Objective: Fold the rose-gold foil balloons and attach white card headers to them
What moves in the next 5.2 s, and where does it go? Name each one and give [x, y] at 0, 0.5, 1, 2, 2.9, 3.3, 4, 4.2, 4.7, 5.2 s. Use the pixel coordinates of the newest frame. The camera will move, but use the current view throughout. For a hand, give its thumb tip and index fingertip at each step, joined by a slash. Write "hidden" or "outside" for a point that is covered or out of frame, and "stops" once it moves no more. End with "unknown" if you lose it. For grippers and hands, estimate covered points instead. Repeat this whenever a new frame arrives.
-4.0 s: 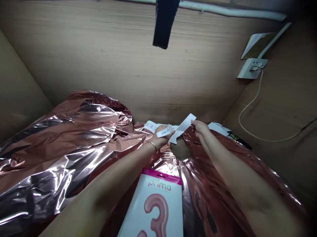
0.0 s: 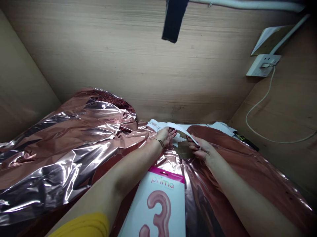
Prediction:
white and pink prima number 3 card: [158, 207] [158, 207] [158, 207] [158, 207] [158, 207] [162, 213] [163, 227] [160, 226] outside outside
white barcode sticker: hidden [168, 114] [162, 125] [121, 212] [124, 215] outside outside outside outside outside
torn white backing paper strip: hidden [171, 130] [174, 143] outside [180, 228] [199, 180] [181, 194] [178, 190] outside [165, 225]
long white barcode label strip: [176, 128] [181, 129] [176, 132] [176, 136] stops
right hand: [187, 135]/[191, 137] [188, 133]/[189, 134] [178, 120]/[178, 122] outside/[193, 220] outside/[191, 213] [201, 184]/[199, 183] [177, 193]/[178, 200] [178, 189]/[178, 195] outside [169, 222]/outside

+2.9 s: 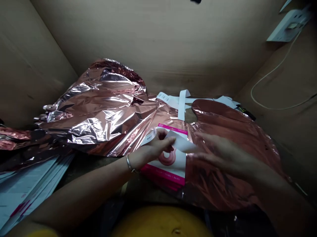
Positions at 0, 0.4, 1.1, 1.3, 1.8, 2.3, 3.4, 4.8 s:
white and pink prima number 3 card: [168, 156] [167, 153] [169, 157] [167, 154] [164, 151] [164, 151] [164, 151] [187, 152]
white barcode sticker: [148, 138] [130, 180] [145, 185] [148, 186] [146, 156] [123, 156] hidden [128, 153]
torn white backing paper strip: [182, 143] [197, 127] [182, 139] [181, 136] [180, 157] [172, 149] [192, 150] [191, 155]
left hand: [181, 137]/[172, 142] [154, 185]/[162, 146] [157, 181]/[164, 159] [162, 187]/[164, 157] [176, 155]/[172, 157] [144, 141]/[150, 138] unknown
right hand: [192, 152]/[189, 140] [198, 128]/[196, 130] [180, 138]/[180, 142] [181, 135]/[180, 139] [180, 157]/[185, 164] [175, 147]/[181, 156] [173, 164]/[168, 154] [197, 154]/[193, 147]

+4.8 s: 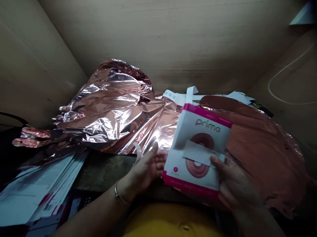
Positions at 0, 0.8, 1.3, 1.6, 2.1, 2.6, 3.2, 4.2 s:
white and pink prima number 3 card: [198, 151] [187, 156] [186, 160] [183, 156] [183, 155] [181, 159] [183, 159] [180, 160]
white barcode sticker: [138, 151] [135, 155] [174, 179] [166, 178] [171, 185] [170, 197] [165, 199] [180, 157]
torn white backing paper strip: [202, 154] [188, 157] [186, 160] [180, 159] [180, 159] [181, 160] [184, 161] hidden
left hand: [166, 146]/[175, 156] [163, 146]/[160, 149] [172, 160]/[171, 162] [172, 156]/[170, 161] [178, 167]/[172, 166] [177, 173]/[178, 164] [175, 178]/[173, 174] [173, 174]/[177, 166]
right hand: [209, 154]/[204, 146] [195, 158]/[193, 153] unknown

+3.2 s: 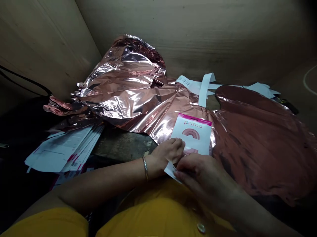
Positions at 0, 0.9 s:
white barcode sticker: [172, 171] [188, 140]
left hand: [181, 157]/[179, 154] [180, 153]/[184, 147]
right hand: [178, 172]/[178, 180] [188, 139]/[189, 144]

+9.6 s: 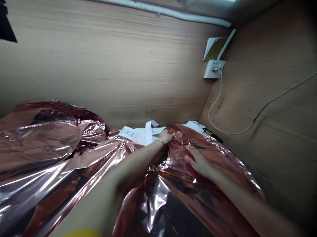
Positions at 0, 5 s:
rose-gold foil balloon: [186, 188] [160, 189]
right hand: [188, 154]/[186, 145] [155, 127]/[156, 129]

